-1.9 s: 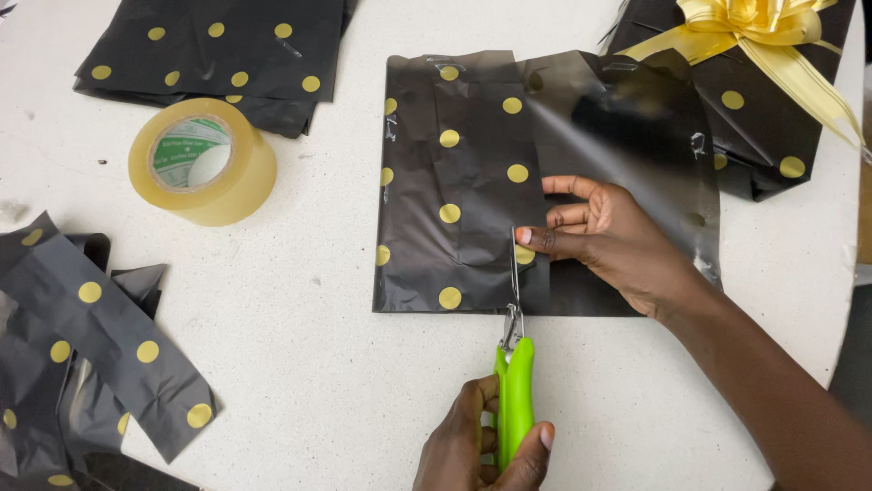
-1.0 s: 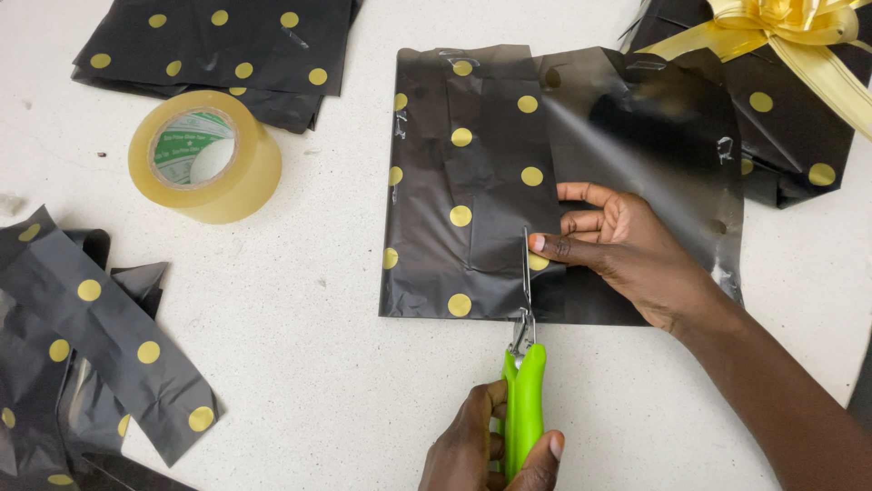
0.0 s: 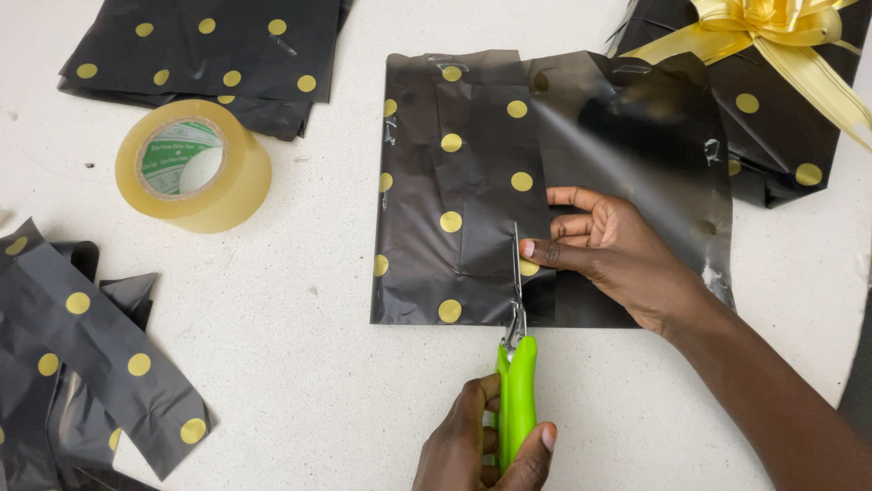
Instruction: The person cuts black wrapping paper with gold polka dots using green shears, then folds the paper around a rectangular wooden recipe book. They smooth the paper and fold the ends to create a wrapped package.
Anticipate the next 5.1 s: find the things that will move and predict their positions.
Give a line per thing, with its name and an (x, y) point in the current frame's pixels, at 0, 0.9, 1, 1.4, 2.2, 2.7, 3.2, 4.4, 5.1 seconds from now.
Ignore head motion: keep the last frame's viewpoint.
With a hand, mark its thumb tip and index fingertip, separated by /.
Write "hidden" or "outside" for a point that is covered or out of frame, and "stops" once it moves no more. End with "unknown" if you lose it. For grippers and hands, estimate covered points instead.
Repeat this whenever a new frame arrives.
green-handled shears: (518, 363) (519, 358) (518, 358) (518, 350) (515, 349) (516, 347) (517, 348) (518, 339) (516, 337)
left hand: (544, 418)/(506, 379) (546, 413)/(507, 375) (541, 412)/(504, 375) (543, 402)/(507, 374) (540, 399)/(505, 370) (541, 398)/(504, 369) (542, 401)/(503, 369) (544, 391)/(507, 360) (539, 389)/(505, 359)
right hand: (527, 251)/(543, 196) (529, 250)/(541, 198) (528, 251)/(541, 201) (528, 250)/(537, 201) (529, 250)/(543, 207) (543, 232)/(537, 225) (530, 217)/(542, 165) (528, 223)/(534, 174) (528, 225)/(539, 174)

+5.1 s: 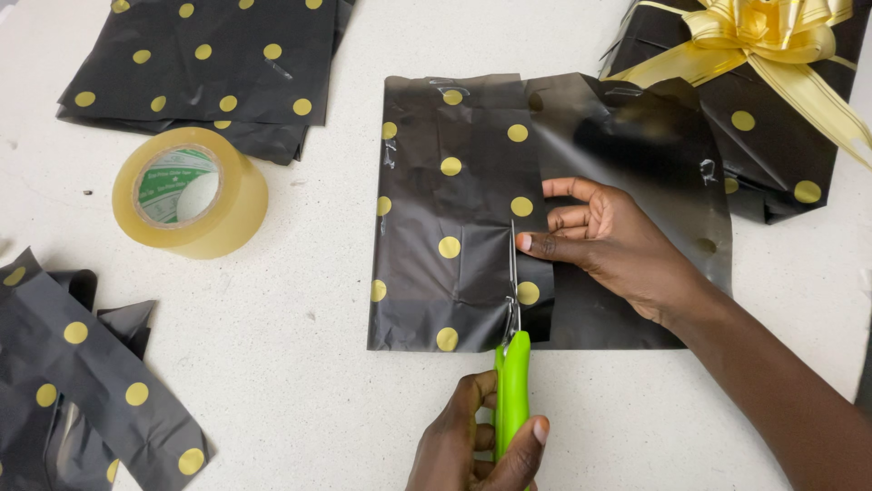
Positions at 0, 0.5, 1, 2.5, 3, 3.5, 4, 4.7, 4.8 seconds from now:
green-handled shears: (514, 356) (514, 352) (517, 344) (516, 342) (516, 345) (516, 348) (516, 346) (521, 330) (521, 327)
left hand: (538, 410)/(504, 377) (536, 406)/(503, 374) (545, 394)/(506, 366) (541, 394)/(508, 362) (541, 395)/(504, 362) (542, 400)/(503, 365) (541, 396)/(503, 366) (548, 384)/(508, 365) (550, 381)/(507, 366)
right hand: (523, 244)/(534, 192) (524, 245)/(532, 194) (525, 247)/(533, 193) (537, 210)/(528, 223) (526, 212)/(543, 159) (527, 223)/(540, 167) (526, 219)/(541, 178) stops

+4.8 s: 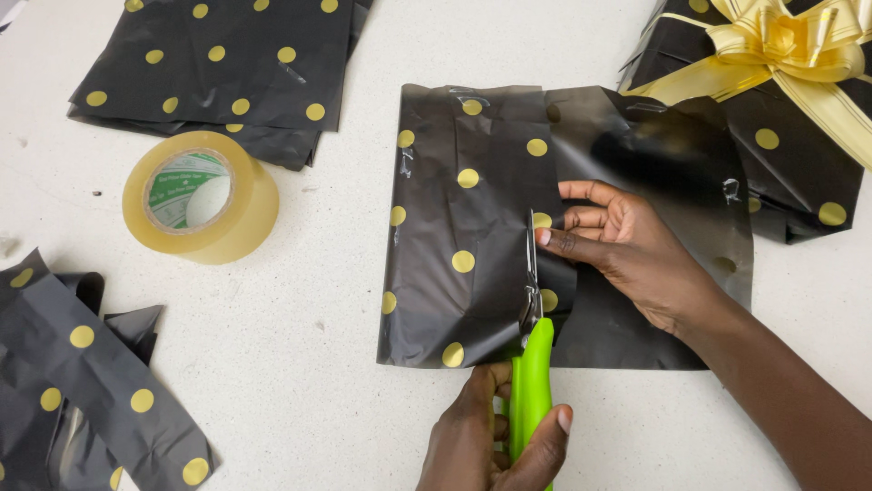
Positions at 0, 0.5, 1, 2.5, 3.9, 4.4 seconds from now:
left hand: (564, 404)/(518, 384) (563, 402)/(520, 372) (559, 402)/(518, 369) (556, 396)/(528, 381) (555, 394)/(505, 355) (553, 391)/(511, 352)
right hand: (545, 238)/(555, 189) (547, 240)/(557, 189) (548, 239)/(561, 189) (553, 236)/(540, 232) (541, 218)/(549, 170) (545, 214)/(545, 175)

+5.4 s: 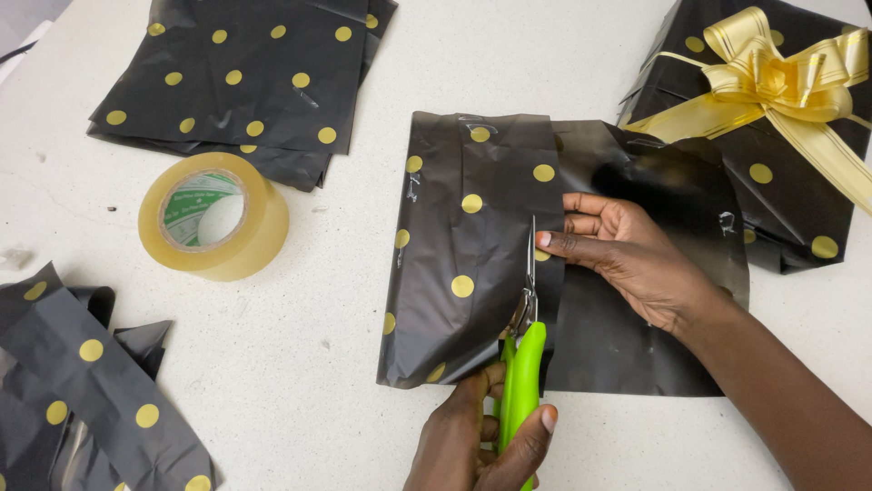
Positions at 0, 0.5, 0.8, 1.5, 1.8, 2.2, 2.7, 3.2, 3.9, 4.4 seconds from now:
green-handled shears: (526, 349) (527, 349) (526, 343) (526, 344) (529, 338) (527, 350) (525, 338) (528, 341) (528, 331) (531, 320)
left hand: (549, 400)/(511, 363) (545, 407)/(503, 430) (550, 399)/(504, 394) (545, 406)/(501, 387) (553, 401)/(507, 371) (554, 416)/(502, 399) (559, 402)/(502, 375) (564, 401)/(515, 368) (558, 393)/(515, 353) (565, 379)/(522, 348)
right hand: (544, 239)/(549, 201) (543, 242)/(543, 204) (539, 241)/(527, 217) (541, 241)/(525, 215) (541, 239)/(528, 215) (543, 231)/(527, 223) (538, 224)/(521, 230) (540, 225)/(526, 229) (541, 218)/(527, 230) (546, 216)/(529, 229)

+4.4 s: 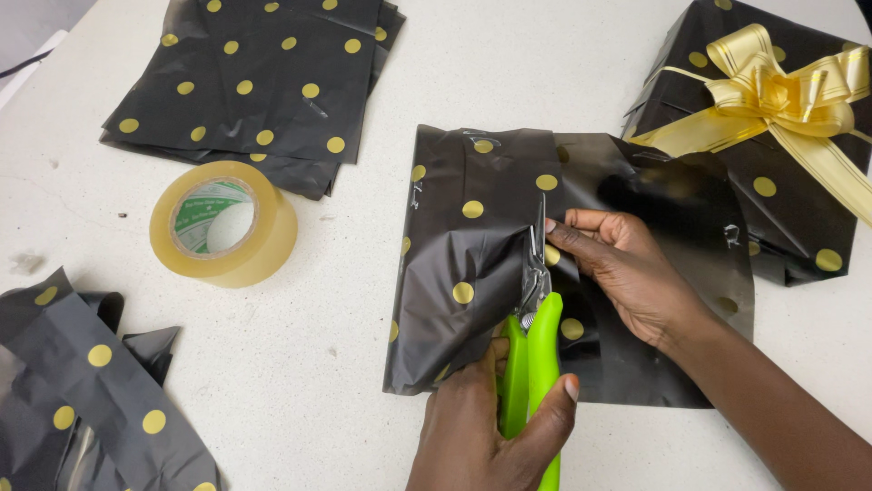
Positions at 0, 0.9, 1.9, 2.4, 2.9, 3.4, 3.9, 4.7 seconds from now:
green-handled shears: (535, 327) (535, 317) (529, 319) (527, 317) (528, 317) (531, 322) (530, 315) (526, 305)
left hand: (569, 385)/(526, 355) (568, 371)/(531, 356) (555, 366)/(523, 340) (551, 362)/(525, 350) (553, 357)/(525, 347) (551, 367)/(524, 344) (560, 364)/(527, 325) (556, 346)/(525, 328)
right hand: (550, 225)/(533, 238) (549, 225)/(536, 240) (548, 228)/(533, 237) (546, 236)/(533, 242) (561, 226)/(547, 240) (549, 188)/(537, 185) (550, 201)/(541, 183) (548, 204)/(537, 190)

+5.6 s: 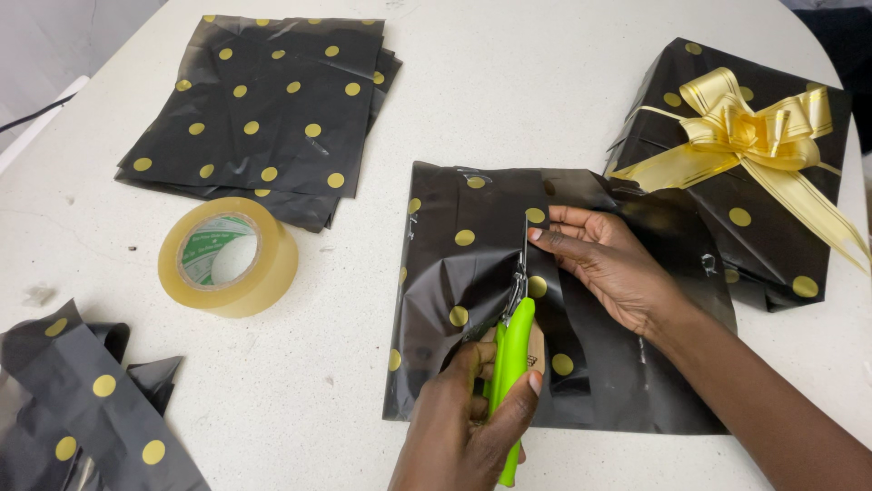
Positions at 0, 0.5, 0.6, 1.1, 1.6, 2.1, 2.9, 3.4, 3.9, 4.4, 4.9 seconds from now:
green-handled shears: (516, 331) (519, 325) (520, 323) (519, 322) (519, 316) (520, 315) (518, 302) stops
left hand: (537, 371)/(515, 358) (545, 365)/(519, 349) (541, 368)/(515, 355) (545, 358)/(519, 356) (547, 350)/(522, 354) (545, 353)/(524, 348) (543, 338)/(520, 350) stops
right hand: (536, 234)/(526, 219) (538, 235)/(526, 221) (536, 235)/(525, 220) (537, 235)/(525, 220) (536, 236)/(526, 216) (536, 236)/(524, 216) (535, 239)/(522, 220) (537, 234)/(532, 217) (537, 203)/(532, 182) (524, 202)/(530, 174) (524, 215)/(532, 191)

